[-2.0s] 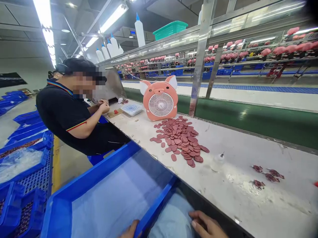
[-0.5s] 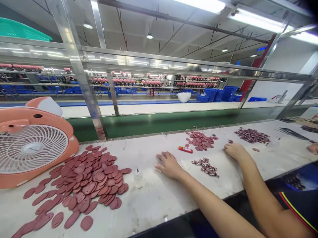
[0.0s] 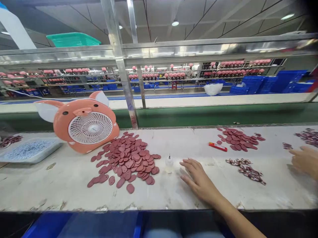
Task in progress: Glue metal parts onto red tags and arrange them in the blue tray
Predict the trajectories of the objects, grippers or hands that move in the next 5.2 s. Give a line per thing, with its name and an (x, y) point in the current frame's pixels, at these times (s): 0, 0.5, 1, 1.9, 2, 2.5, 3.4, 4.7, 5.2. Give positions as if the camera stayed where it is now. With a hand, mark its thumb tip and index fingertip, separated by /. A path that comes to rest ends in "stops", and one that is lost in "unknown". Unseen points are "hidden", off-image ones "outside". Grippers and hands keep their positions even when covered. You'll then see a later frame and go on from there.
small translucent glue bottle with needle tip: (169, 165) (169, 165) (171, 165) outside outside outside outside (189, 215) (195, 202)
red lighter: (218, 147) (218, 147) (216, 143) outside outside outside outside (212, 150) (212, 150)
right hand: (182, 175)/(180, 165) (170, 172)/(173, 157) (211, 142)/(215, 140) (195, 231)/outside (194, 232)/outside unknown

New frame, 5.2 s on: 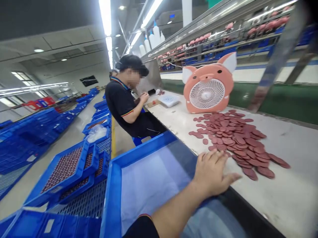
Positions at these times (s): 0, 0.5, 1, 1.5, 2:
left hand: (246, 182)/(233, 158) (222, 173)/(233, 176) (278, 187)/(263, 182) outside outside

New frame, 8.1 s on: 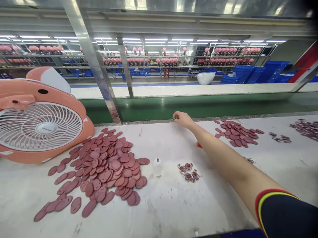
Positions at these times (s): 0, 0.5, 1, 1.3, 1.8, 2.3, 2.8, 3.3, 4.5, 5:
small red and silver metal part: hidden hidden (199, 169) (199, 173) outside outside outside outside hidden outside
right hand: (172, 121)/(174, 119) (184, 168)/(190, 168) (193, 173)/(197, 170) (203, 179)/(198, 172) outside outside outside outside unknown

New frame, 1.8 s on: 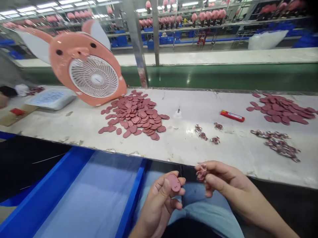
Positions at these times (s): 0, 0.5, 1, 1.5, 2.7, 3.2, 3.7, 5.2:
red oval tag: (173, 183) (178, 191) (176, 192) (177, 191) (167, 198) (165, 196) (163, 189) (151, 175)
small red and silver metal part: (202, 173) (185, 186) (181, 190) (179, 193) (173, 214) (172, 212) (168, 193) (161, 155)
left hand: (170, 178)/(176, 174) (175, 184)/(181, 198) (175, 184)/(183, 192) (176, 185)/(183, 192) (166, 205)/(172, 195) (164, 200)/(170, 192) (160, 183)/(169, 189) (147, 168)/(159, 165)
right hand: (205, 173)/(197, 169) (187, 191)/(180, 187) (185, 195)/(174, 187) (186, 197)/(171, 189) unknown

